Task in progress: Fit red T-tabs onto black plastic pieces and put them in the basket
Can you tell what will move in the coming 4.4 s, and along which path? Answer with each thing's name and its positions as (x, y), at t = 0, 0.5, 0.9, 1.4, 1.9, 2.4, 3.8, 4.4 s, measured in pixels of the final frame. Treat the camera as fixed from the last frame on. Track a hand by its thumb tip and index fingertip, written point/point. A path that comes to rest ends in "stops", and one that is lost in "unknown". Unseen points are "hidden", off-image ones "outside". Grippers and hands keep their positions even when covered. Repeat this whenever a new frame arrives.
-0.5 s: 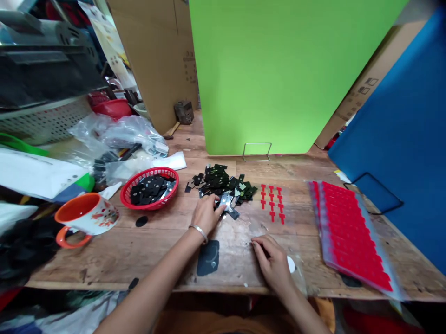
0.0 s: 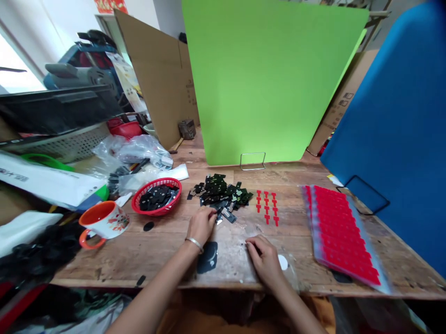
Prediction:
black plastic piece: (217, 212) (214, 235) (215, 233) (216, 232) (223, 215) (258, 208) (259, 211) (257, 223)
left hand: (214, 216)/(216, 214) (216, 237)/(213, 233) (215, 237)/(215, 231) (216, 236)/(216, 233) (225, 220)/(221, 218) (261, 207)/(257, 206) (263, 213)/(259, 209) (262, 232)/(259, 222)
right hand: (251, 244)/(246, 246) (252, 245)/(247, 248) (251, 246)/(245, 247) (232, 241)/(224, 225) (270, 213)/(266, 213) unknown

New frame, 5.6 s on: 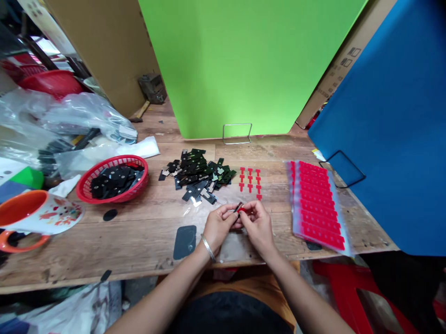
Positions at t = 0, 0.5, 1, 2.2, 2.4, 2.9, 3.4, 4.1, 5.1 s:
black plastic piece: hidden hidden hidden (208, 201) (208, 201) (204, 206) (206, 214) (231, 199) (246, 193)
right hand: (241, 212)/(244, 210) (250, 206)/(247, 208) (249, 206)/(248, 208) (221, 207)/(218, 208) (209, 204)/(209, 201) (208, 214)/(210, 216) (217, 221)/(205, 210) (263, 197)/(260, 197) (267, 197)/(265, 197)

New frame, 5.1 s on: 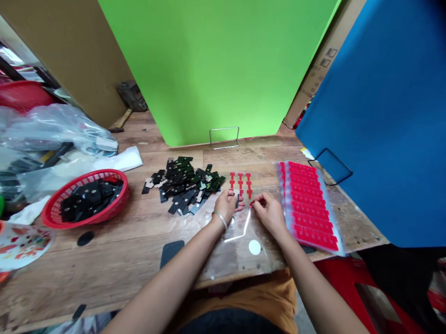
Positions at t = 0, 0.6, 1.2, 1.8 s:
black plastic piece: (236, 200) (227, 216) (219, 222) (220, 221)
red T-tab: (252, 203) (235, 216) (224, 223) (227, 221)
left hand: (240, 196)/(236, 195) (232, 224)/(229, 212) (227, 229)/(225, 217) (228, 231)/(227, 219)
right hand: (257, 203)/(255, 204) (233, 218)/(239, 216) (225, 222)/(230, 219) (227, 223)/(231, 220)

